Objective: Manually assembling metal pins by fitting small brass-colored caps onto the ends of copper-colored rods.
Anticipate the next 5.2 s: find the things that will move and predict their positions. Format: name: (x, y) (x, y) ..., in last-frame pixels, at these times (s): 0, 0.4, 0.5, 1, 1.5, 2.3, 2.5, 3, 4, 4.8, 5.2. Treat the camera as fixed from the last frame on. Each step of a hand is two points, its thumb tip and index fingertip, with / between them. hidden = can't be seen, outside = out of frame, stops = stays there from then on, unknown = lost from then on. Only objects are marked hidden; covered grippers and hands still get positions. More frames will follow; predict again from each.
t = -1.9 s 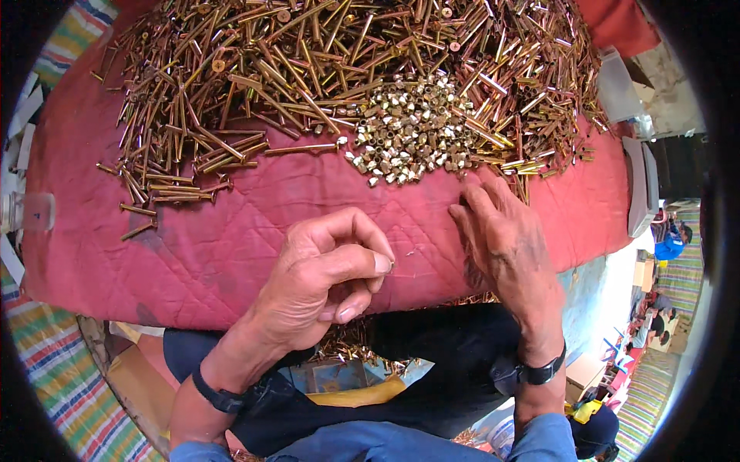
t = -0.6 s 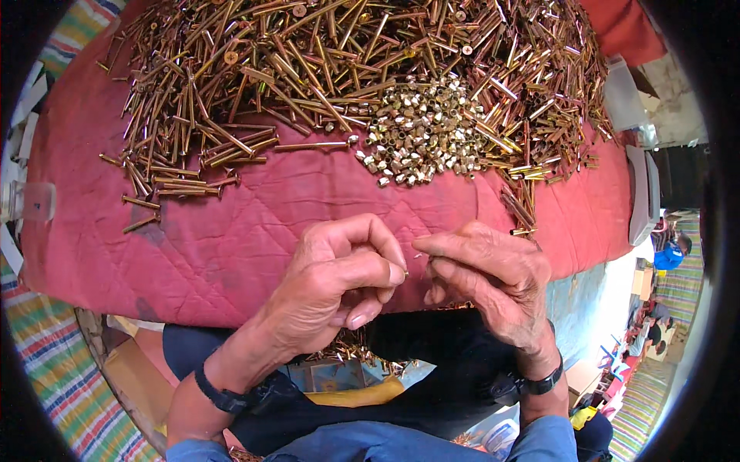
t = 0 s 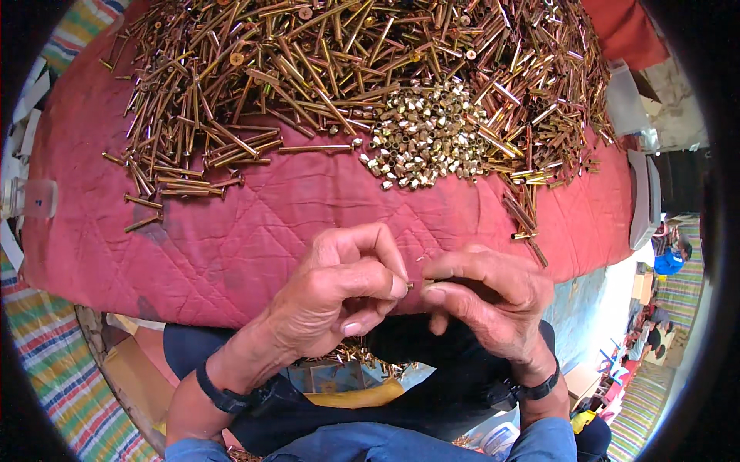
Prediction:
copper-colored rod with sleeve: (409, 284) (398, 287) (396, 288) (383, 292) (370, 296) hidden hidden hidden hidden hidden hidden
small brass cap: (427, 283) (424, 293) (423, 295) (420, 307) (423, 282) (425, 303) (422, 296) (416, 279) hidden hidden hidden
left hand: (399, 281)/(395, 280) (400, 290)/(397, 291) (402, 291)/(397, 294) (406, 297)/(401, 300) (408, 279)/(402, 278) (415, 297)/(407, 292) (423, 300)/(414, 295) (392, 243)/(384, 251) (388, 250)/(379, 260) (402, 285)/(395, 282) (407, 294)/(402, 297)
right hand: (432, 294)/(426, 272) (433, 310)/(421, 288) (434, 311)/(421, 290) (430, 312)/(423, 293) (426, 299)/(428, 278) (435, 309)/(431, 289) (437, 310)/(440, 302) (443, 284)/(450, 266) (422, 285)/(410, 263) (424, 304)/(419, 277) (436, 319)/(425, 294)

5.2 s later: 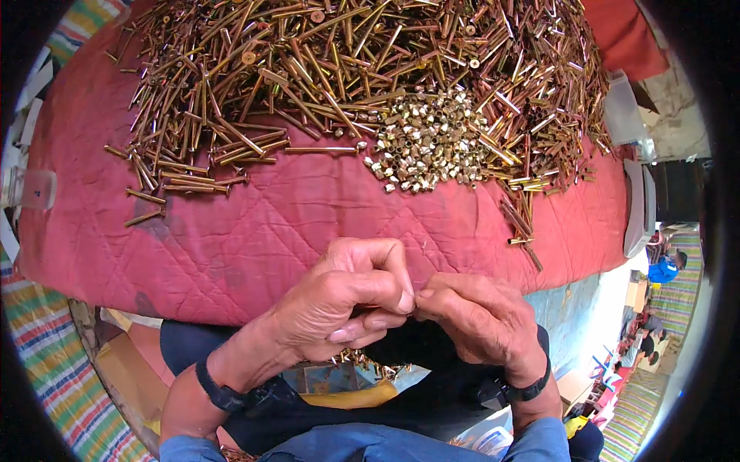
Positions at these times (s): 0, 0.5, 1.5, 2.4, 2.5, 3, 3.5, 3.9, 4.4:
copper-colored flat-head rod: (320, 150) (320, 150) (320, 150) (320, 150) (320, 150) (320, 150) (320, 150) (320, 150) (346, 148)
left hand: (406, 294)/(401, 297) (412, 301)/(407, 294) (415, 297)/(407, 292) (412, 294)/(405, 294) (415, 300)/(410, 296) (412, 291)/(403, 292) (411, 292)/(403, 293) (343, 215)/(352, 199) (324, 159)/(334, 148)
right hand: (433, 319)/(423, 294) (430, 318)/(427, 294) (420, 306)/(428, 290) (426, 311)/(428, 290) (432, 317)/(432, 304) (427, 317)/(432, 291) (417, 312)/(423, 288) (512, 223)/(526, 208) (514, 208)/(518, 195)

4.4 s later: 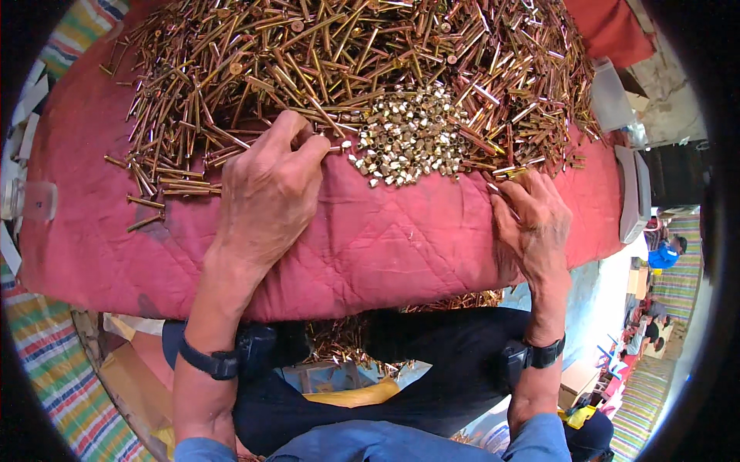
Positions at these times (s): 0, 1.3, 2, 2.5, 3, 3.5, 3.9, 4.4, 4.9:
copper-colored flat-head rod: (331, 149) (396, 238) (361, 244) (319, 233) (352, 220) hidden hidden hidden (396, 266)
copper-colored sleeve tube: (495, 191) (466, 213) (382, 247) (363, 243) (364, 217) hidden hidden hidden hidden
small brass cap: hidden hidden hidden hidden hidden (390, 204) (389, 206) (411, 228) (404, 265)
left hand: (310, 160)/(319, 150) (384, 243)/(374, 239) (359, 226)/(388, 221) (348, 243)/(352, 235) (358, 227)/(348, 203) (338, 222)/(342, 196) (331, 229)/(335, 216) (362, 220)/(385, 233) (383, 255)/(394, 273)
right hand: (500, 198)/(503, 186) (478, 209)/(485, 179) (409, 236)/(413, 218) (385, 211)/(376, 186) (397, 210)/(403, 198) (406, 222)/(414, 213) (400, 220)/(399, 205) (417, 236)/(411, 222) (419, 272)/(411, 251)

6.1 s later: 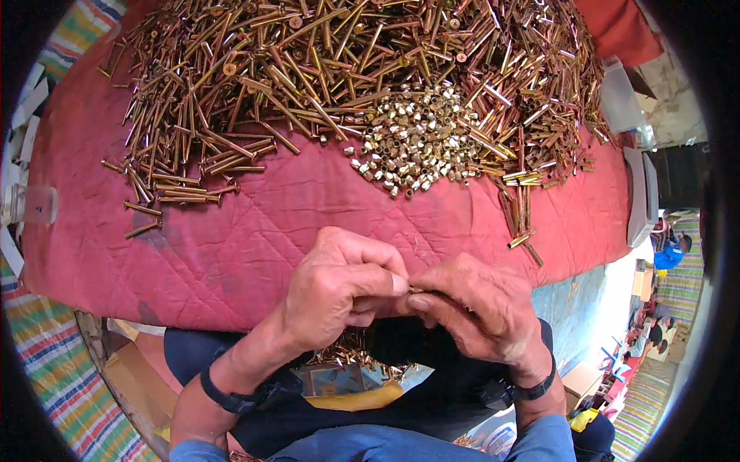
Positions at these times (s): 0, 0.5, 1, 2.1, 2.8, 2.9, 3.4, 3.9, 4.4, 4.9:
copper-colored flat-head rod: hidden hidden hidden (384, 241) (415, 243) (416, 246) (346, 278) (387, 231) (386, 232) (404, 270)
copper-colored sleeve tube: hidden hidden (480, 139) (409, 258) (474, 219) (473, 222) (372, 282) hidden hidden hidden
left hand: (403, 278)/(408, 299) (344, 247)/(358, 232) (319, 133)/(341, 113) (383, 234)/(386, 208) (396, 246)/(419, 239) (397, 247)/(419, 240) (376, 212)/(410, 228) (366, 219)/(388, 224) (369, 224)/(371, 234) (394, 258)/(387, 264)
right hand: (417, 298)/(414, 277) (510, 212)/(528, 186) (494, 180)/(498, 162) (407, 272)/(414, 231) (477, 230)/(487, 176) (474, 233)/(487, 178) (410, 267)/(408, 242) (420, 223)/(411, 193) (432, 216)/(428, 197) (421, 281)/(414, 256)

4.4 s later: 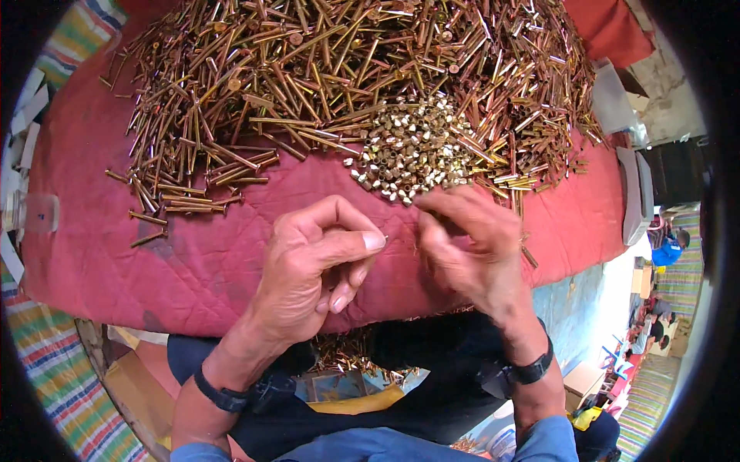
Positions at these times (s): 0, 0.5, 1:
copper-colored flat-head rod: (385, 238) (402, 273) hidden
left hand: (369, 231)/(371, 240) (393, 261)/(387, 267) (404, 270)/(392, 279)
right hand: (429, 222)/(424, 204) (419, 283)/(412, 259) (415, 288)/(412, 270)

